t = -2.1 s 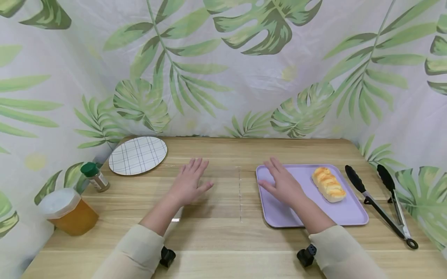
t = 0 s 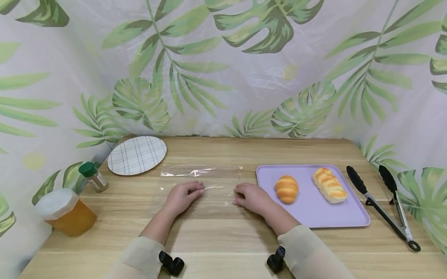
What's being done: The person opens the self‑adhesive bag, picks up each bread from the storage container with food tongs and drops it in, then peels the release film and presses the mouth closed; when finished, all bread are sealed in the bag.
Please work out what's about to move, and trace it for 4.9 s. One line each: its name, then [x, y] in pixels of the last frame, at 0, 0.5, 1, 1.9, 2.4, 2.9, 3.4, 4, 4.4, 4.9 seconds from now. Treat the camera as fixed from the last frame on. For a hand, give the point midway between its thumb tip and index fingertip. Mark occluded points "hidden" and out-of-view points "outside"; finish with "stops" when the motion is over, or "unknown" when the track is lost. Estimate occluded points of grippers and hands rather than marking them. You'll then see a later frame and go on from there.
black and steel food tongs: [384, 204] [384, 204] [384, 204] [384, 204] [384, 204] [385, 204] [387, 203] [364, 215] [358, 218] [358, 219]
left hand: [197, 188] [192, 180] [191, 181] stops
right hand: [226, 195] [226, 197] [226, 195] [311, 178] [376, 194] [379, 203] [377, 201] [357, 214] [351, 220] [350, 222]

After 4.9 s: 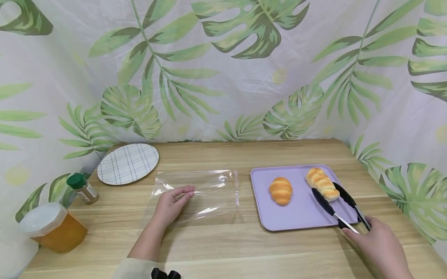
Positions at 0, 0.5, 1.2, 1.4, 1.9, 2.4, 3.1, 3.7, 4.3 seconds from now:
long striped bread: [322, 184] [320, 183] [270, 186] [254, 192] [231, 197] [219, 197] [211, 203] [199, 206] [194, 208]
black and steel food tongs: [351, 217] [351, 215] [309, 204] [293, 205] [267, 200] [254, 199] [246, 203] [233, 206] [227, 208]
right hand: [343, 220] [344, 219] [309, 210] [294, 209] [269, 203] [258, 201] [250, 205] [238, 207] [231, 208]

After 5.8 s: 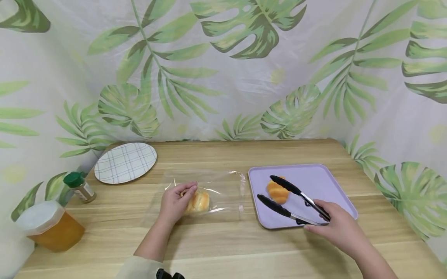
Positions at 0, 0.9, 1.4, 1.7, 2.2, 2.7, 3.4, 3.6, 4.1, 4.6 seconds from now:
round croissant-shaped bread: [278, 191] [278, 191] [281, 189] [282, 188] [282, 187] [273, 186] [237, 193] [228, 191] [217, 188] [210, 187]
black and steel food tongs: [297, 205] [301, 212] [307, 212] [307, 212] [306, 211] [302, 206] [271, 199] [263, 196] [253, 194] [246, 192]
right hand: [298, 213] [300, 221] [305, 222] [305, 222] [304, 220] [303, 215] [274, 201] [265, 197] [255, 197] [247, 194]

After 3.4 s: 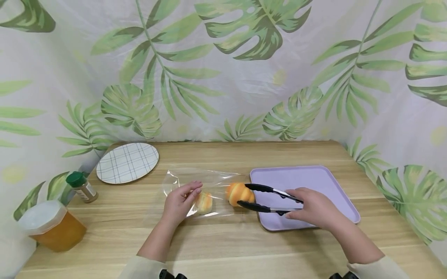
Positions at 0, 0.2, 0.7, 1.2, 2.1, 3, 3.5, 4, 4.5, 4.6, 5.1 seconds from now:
round croissant-shaped bread: [240, 195] [231, 192] [220, 189] [213, 188] [206, 185] [207, 185] [205, 183] [203, 183] [202, 183] stops
black and steel food tongs: [274, 201] [265, 198] [255, 195] [248, 194] [237, 190] [245, 191] [245, 190] [241, 189] [239, 189] [241, 189] [280, 185]
right hand: [276, 203] [268, 199] [258, 198] [250, 195] [241, 192] [247, 193] [248, 190] [245, 189] [242, 192] [244, 190] [281, 188]

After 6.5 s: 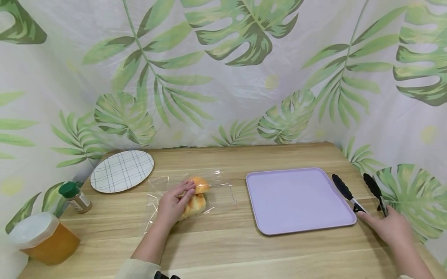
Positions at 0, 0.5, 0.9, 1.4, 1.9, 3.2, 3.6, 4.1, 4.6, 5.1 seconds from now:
clear plastic bag: [193, 196] [192, 196] [193, 196] [193, 196] [194, 198] [199, 200] [203, 199] [206, 199] [217, 196] [219, 179]
long striped bread: [191, 206] [191, 206] [191, 206] [192, 206] [194, 208] [195, 208] [199, 207] [199, 209] [217, 200] [225, 189]
round croissant-shaped bread: [198, 185] [198, 186] [198, 186] [199, 186] [200, 187] [202, 187] [203, 188] [207, 185] [207, 183] [210, 180]
left hand: [187, 186] [188, 186] [188, 187] [188, 188] [190, 189] [210, 165] [214, 171] [208, 165] [188, 153] [182, 153]
right hand: [365, 206] [364, 202] [290, 198] [223, 213] [217, 204] [222, 208] [223, 208] [228, 199] [241, 172] [240, 155]

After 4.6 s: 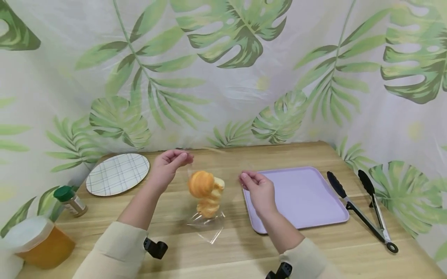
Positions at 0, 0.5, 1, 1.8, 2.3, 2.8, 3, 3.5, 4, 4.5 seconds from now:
clear plastic bag: [211, 196] [212, 179] [213, 188] [215, 204] [216, 203] [215, 200] [214, 200] [214, 199] [212, 189] [213, 190]
long striped bread: [211, 200] [218, 189] [217, 205] [220, 223] [221, 222] [220, 223] [220, 223] [220, 223] [216, 210] [217, 211]
round croissant-shaped bread: [201, 184] [203, 180] [206, 185] [213, 201] [214, 201] [213, 201] [213, 201] [212, 203] [212, 195] [213, 198]
left hand: [181, 154] [174, 154] [168, 162] [174, 174] [173, 171] stops
right hand: [234, 173] [233, 156] [240, 159] [243, 168] [245, 166] [244, 165] [246, 164] [244, 159] stops

